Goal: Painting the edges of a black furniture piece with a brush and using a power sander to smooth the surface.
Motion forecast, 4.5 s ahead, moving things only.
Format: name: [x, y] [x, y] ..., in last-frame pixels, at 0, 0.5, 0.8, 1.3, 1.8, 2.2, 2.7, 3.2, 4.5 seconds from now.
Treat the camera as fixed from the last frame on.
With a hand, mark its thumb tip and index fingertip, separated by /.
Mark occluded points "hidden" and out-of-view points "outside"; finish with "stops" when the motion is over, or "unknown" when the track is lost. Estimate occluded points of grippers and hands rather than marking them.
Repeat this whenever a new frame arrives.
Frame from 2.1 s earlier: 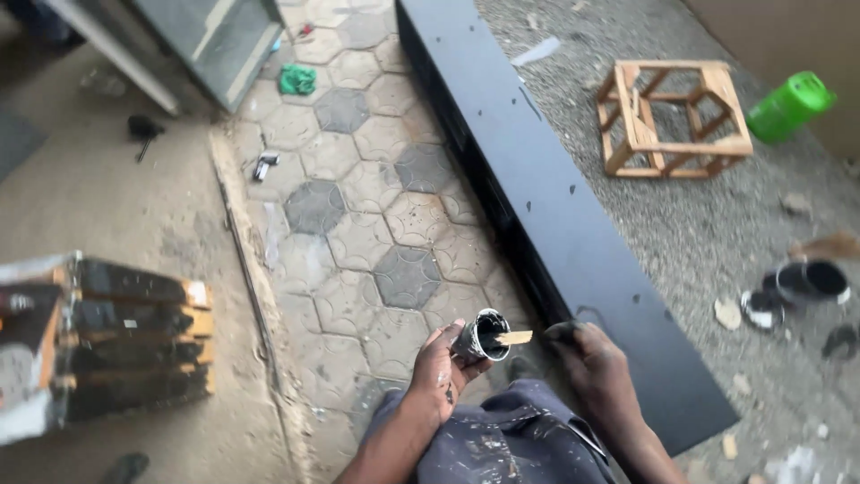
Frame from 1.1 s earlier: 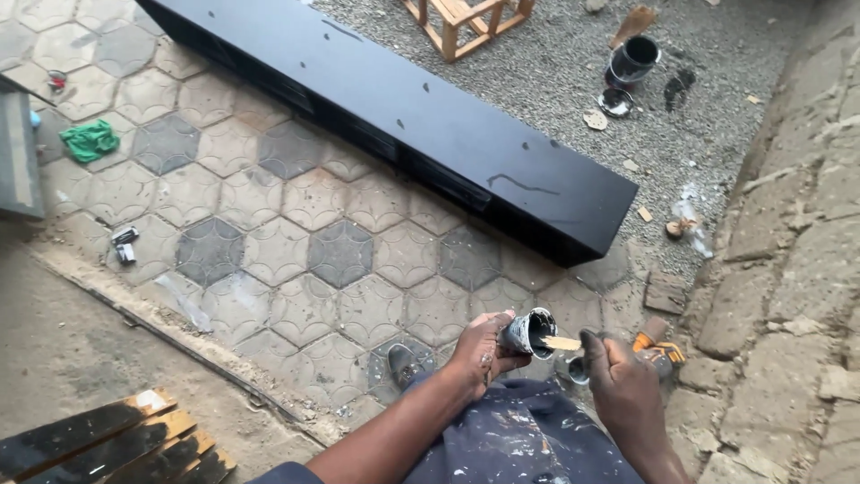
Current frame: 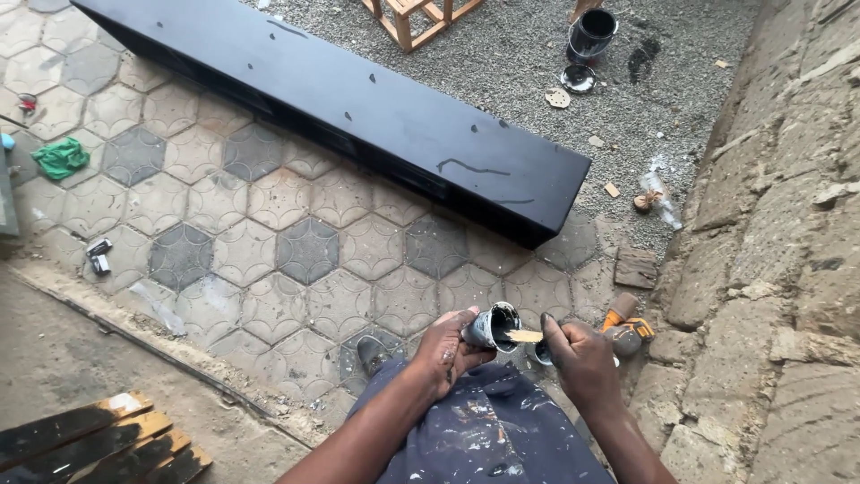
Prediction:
small cup of black paste with wooden stick: [494, 328] [494, 323] [495, 317] [498, 315] [499, 310] [503, 300] [502, 259] [550, 250] [649, 289]
left hand: [473, 313]/[476, 316] [472, 318]/[477, 315] [472, 315]/[477, 310] [474, 313]/[479, 309] [477, 304]/[478, 304] [484, 289]/[496, 294] [489, 222]/[498, 227] [532, 174]/[534, 182] [701, 226]/[690, 230]
right hand: [544, 322]/[567, 361] [558, 326]/[554, 312] [562, 318]/[571, 348] [561, 321]/[559, 309] [557, 312]/[572, 341] [570, 305]/[591, 335] [531, 237]/[532, 243] [580, 225]/[578, 223] [707, 285]/[709, 288]

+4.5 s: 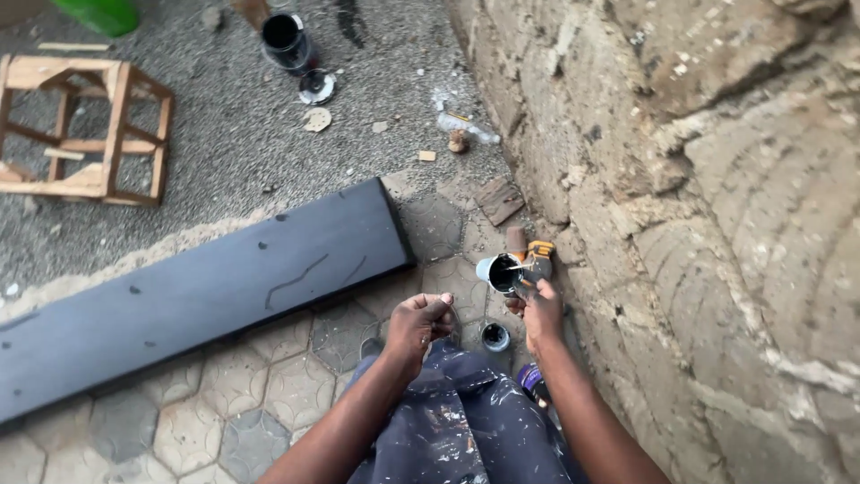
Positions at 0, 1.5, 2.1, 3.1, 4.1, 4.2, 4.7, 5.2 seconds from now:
small cup of black paste with wooden stick: [501, 273] [504, 379] [496, 332] stops
left hand: [451, 295]/[447, 303] [478, 386]/[474, 392] [487, 399]/[482, 403] [476, 361]/[471, 351] [446, 308]/[486, 330] [445, 308]/[488, 332] [485, 303]/[517, 338] [558, 359]/[552, 359]
right hand: [518, 285]/[523, 282] [520, 415]/[526, 409] [528, 427]/[515, 427] [457, 361]/[475, 352] [464, 329]/[478, 311] [472, 331]/[486, 312] [484, 344]/[476, 347] [569, 355]/[577, 346]

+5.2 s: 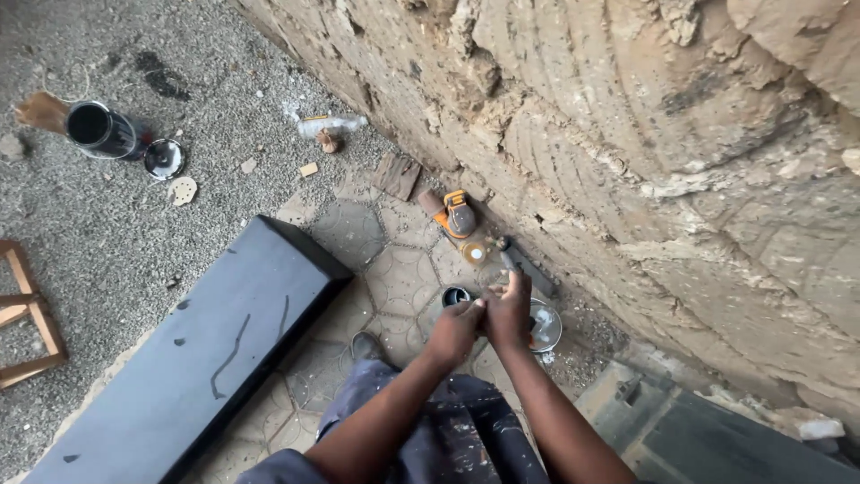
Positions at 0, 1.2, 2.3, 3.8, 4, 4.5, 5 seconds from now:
orange and grey power sander: [456, 216] [450, 207] [417, 243] outside outside outside outside
bottle of yellow liquid with white cap: [474, 251] [474, 251] [470, 243] outside outside outside outside
left hand: [487, 299]/[487, 301] [420, 238]/[415, 232] [419, 248]/[407, 252] outside outside outside outside
right hand: [492, 290]/[497, 278] [447, 220]/[468, 206] [466, 246]/[478, 244] outside outside outside outside

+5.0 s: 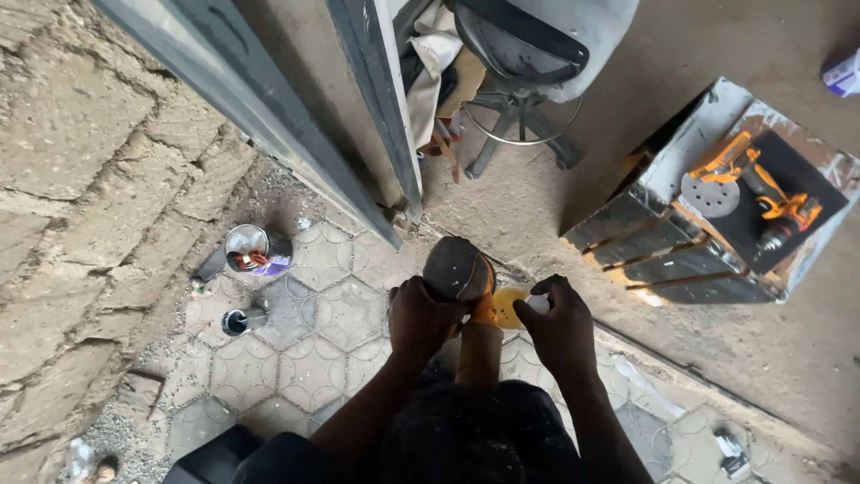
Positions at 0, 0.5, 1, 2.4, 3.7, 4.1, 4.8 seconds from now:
orange and grey power sander: [461, 280] [486, 212] [468, 188] [497, 161] [565, 171] [562, 172] [511, 166]
bottle of yellow liquid with white cap: [516, 307] [542, 213] [503, 180] [524, 166] [601, 204] [637, 200] [637, 200]
left hand: [470, 308]/[434, 297] [504, 229]/[466, 243] [486, 191]/[455, 213] [502, 170]/[484, 172] [555, 181]/[552, 171] [557, 181]/[552, 173] [513, 171]/[503, 172]
right hand: [516, 304]/[533, 293] [540, 219]/[549, 207] [505, 186]/[509, 176] [530, 164]/[540, 162] [627, 194]/[627, 198] [596, 189]/[602, 188] [530, 159]/[534, 162]

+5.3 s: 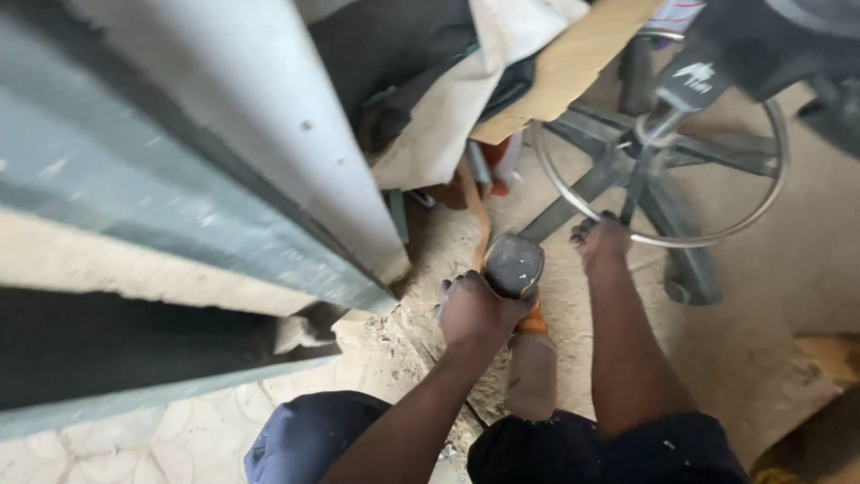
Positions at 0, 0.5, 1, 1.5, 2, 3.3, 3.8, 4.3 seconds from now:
orange and grey power sander: [516, 277] [486, 294] [458, 316] [343, 426] [217, 394] [202, 369] stops
tied orange cloth pouch with blackened end: hidden hidden [26, 299] [26, 299] [26, 299] [26, 299] [14, 308] outside
left hand: [538, 304]/[486, 297] [494, 326]/[456, 319] [452, 372]/[438, 350] [298, 472]/[298, 476] [145, 472]/[145, 442] outside outside outside
right hand: [600, 212]/[595, 216] [543, 278]/[541, 264] [440, 325]/[478, 291] outside/[292, 415] [203, 412]/[203, 362] outside/[12, 311] outside/[7, 310] outside

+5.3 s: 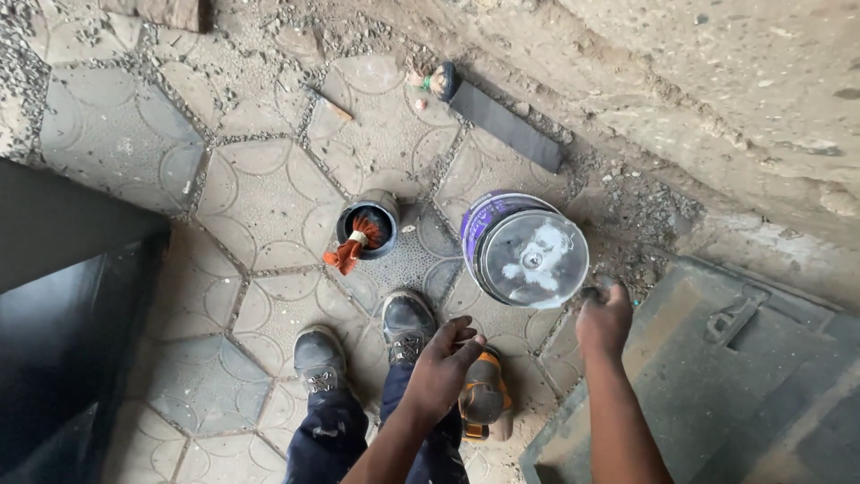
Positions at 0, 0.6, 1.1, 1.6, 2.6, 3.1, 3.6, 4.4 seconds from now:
purple paint can with lid: [525, 250] [525, 250] [521, 254] [519, 254] [208, 445] hidden hidden hidden
left hand: [481, 339]/[472, 320] [487, 339]/[479, 322] [488, 338]/[480, 322] [476, 328]/[469, 309] outside unknown
right hand: [592, 295]/[594, 276] [574, 285]/[574, 292] [586, 263]/[559, 261] [547, 236]/[570, 209] [292, 363]/[312, 355] unknown

